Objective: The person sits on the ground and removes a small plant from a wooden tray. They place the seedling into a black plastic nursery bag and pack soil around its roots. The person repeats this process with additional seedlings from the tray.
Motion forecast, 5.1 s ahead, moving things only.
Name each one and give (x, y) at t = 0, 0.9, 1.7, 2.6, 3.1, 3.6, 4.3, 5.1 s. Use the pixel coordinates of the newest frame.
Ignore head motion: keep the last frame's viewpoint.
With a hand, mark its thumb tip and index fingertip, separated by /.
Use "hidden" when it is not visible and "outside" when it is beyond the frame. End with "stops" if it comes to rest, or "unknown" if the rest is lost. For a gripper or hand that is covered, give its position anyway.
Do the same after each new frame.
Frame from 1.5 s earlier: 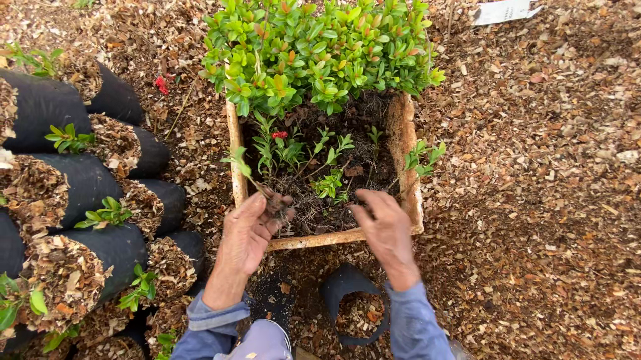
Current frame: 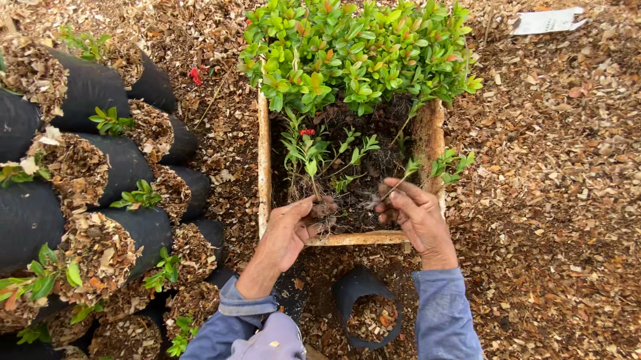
small green seedling bunch: (314, 184) (308, 198) (349, 205) (387, 213) (402, 219) (437, 287) outside (356, 354)
left hand: (306, 203)/(324, 198) (308, 222)/(326, 203) (341, 225)/(351, 206) (354, 244)/(362, 224) (372, 247)/(371, 213) (390, 311)/(411, 277) outside outside
right hand: (392, 196)/(385, 181) (374, 214)/(376, 203) (355, 239)/(357, 226) (369, 248)/(378, 230) (379, 239)/(381, 226) (392, 306)/(409, 281) outside outside/(478, 358)

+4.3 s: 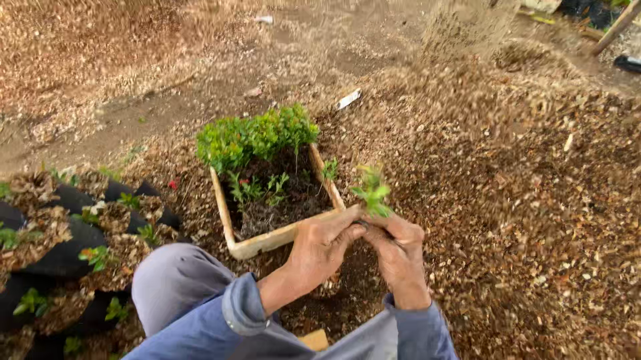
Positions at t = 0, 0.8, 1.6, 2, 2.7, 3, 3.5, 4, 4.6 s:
small green seedling bunch: (372, 198) (295, 210) (305, 204) (284, 208) (281, 223) (286, 222) (297, 226) (326, 229) (331, 228)
black plastic nursery bag: (328, 235) (328, 235) (328, 235) (328, 235) (328, 235) (331, 229) (327, 233) (332, 236) (337, 226)
left hand: (361, 229)/(360, 209) (311, 227)/(309, 218) (312, 225)/(312, 218) (294, 219)/(289, 209) (299, 227)/(296, 225) (304, 225)/(304, 223) (313, 227)/(306, 226) (323, 233)/(327, 228) (324, 232)/(327, 229)
right hand: (365, 227)/(362, 215) (397, 217)/(402, 216) (397, 238)/(397, 214) (369, 225)/(370, 204) (334, 225)/(328, 212) (336, 254)/(327, 227) (338, 253)/(334, 238) (336, 235)/(330, 223) (386, 229)/(385, 216)

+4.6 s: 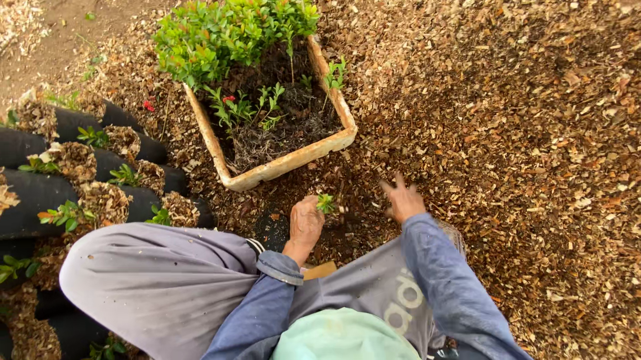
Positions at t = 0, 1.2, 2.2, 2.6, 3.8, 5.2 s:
small green seedling bunch: (324, 204) (328, 205) (323, 206) (322, 202) (334, 216) (331, 212)
left hand: (317, 209)/(321, 205) (321, 210)/(321, 200) (315, 213)/(319, 195) (321, 211)/(320, 198) (325, 193)/(327, 197) (320, 202)/(321, 190)
right hand: (385, 197)/(383, 184) (371, 194)/(365, 184) (371, 164)/(368, 166) (386, 207)/(387, 202) (345, 220)/(338, 200) (346, 217)/(344, 205)

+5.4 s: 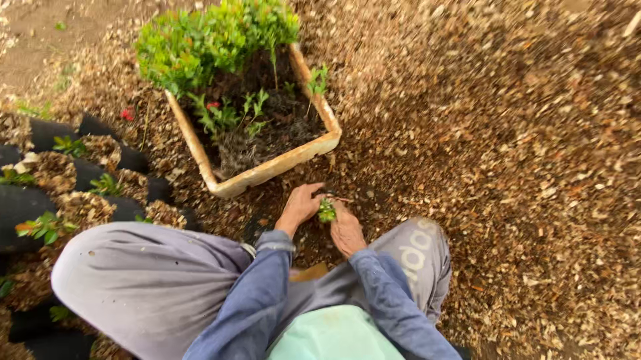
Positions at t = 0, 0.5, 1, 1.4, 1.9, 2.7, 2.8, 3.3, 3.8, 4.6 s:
small green seedling bunch: (327, 211) (326, 207) (330, 223) (334, 211) (334, 220) (342, 214) (345, 211) (339, 212) (339, 209) (338, 224)
black plastic nursery bag: (324, 205) (327, 198) (330, 211) (334, 204) (339, 211) (343, 207) (343, 208) (338, 216) stops
left hand: (320, 192)/(318, 181) (325, 183)/(321, 180) (320, 194)/(327, 187) (328, 194)/(326, 191) (342, 203)/(337, 191) (335, 204)/(334, 191) (331, 206)/(332, 197) (320, 203)/(316, 210) (323, 206)/(321, 210) (337, 223)/(339, 206)
right hand: (333, 209)/(328, 194) (336, 209)/(333, 199) (339, 219)/(337, 204) (341, 224)/(338, 207) (341, 228)/(345, 215) (345, 232)/(347, 221) (344, 226)/(342, 218) (343, 227)/(343, 212) (345, 222)/(346, 217) (439, 197)/(450, 204)

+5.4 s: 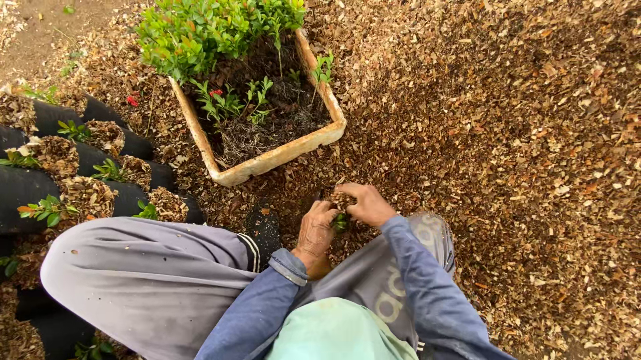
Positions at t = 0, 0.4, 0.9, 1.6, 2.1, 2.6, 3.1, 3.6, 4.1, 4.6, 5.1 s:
black plastic nursery bag: (337, 209) (337, 209) (337, 209) (337, 209) (344, 193) (341, 192) (329, 201) stops
left hand: (335, 223)/(340, 212) (316, 196)/(319, 190) (320, 210)/(326, 194) (331, 193)/(336, 176) (320, 202)/(338, 180) (323, 195)/(334, 171) (333, 202)/(333, 177) (331, 194)/(326, 180) (319, 182)/(326, 170) (330, 186)/(325, 179) (323, 190)/(321, 191)
right hand: (350, 205)/(335, 185) (347, 208)/(338, 195) (371, 158)/(376, 140) (356, 202)/(361, 187) (350, 204)/(356, 182) (352, 202)/(342, 180) (414, 179)/(421, 172) (384, 215)/(375, 206) (335, 209)/(340, 195) (342, 208)/(347, 194) (336, 213)/(337, 194)

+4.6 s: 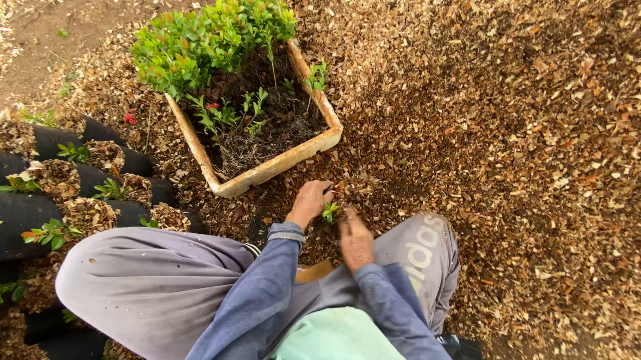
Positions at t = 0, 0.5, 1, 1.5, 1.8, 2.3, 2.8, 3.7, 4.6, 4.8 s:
left hand: (330, 191)/(325, 183) (324, 194)/(322, 196) (311, 198)/(312, 208) (324, 203)/(324, 205) (321, 219)/(319, 196) (322, 214)/(329, 203) (324, 215)/(330, 208) (326, 209)/(325, 201) (316, 217)/(320, 207) (323, 212)/(322, 209)
right hand: (344, 212)/(348, 197) (338, 216)/(337, 197) (346, 221)/(339, 209) (346, 222)/(342, 206) (365, 187)/(367, 165) (369, 207)/(366, 196) (342, 205)/(334, 194) (362, 216)/(359, 207) (350, 205)/(345, 188) (353, 211)/(335, 197)

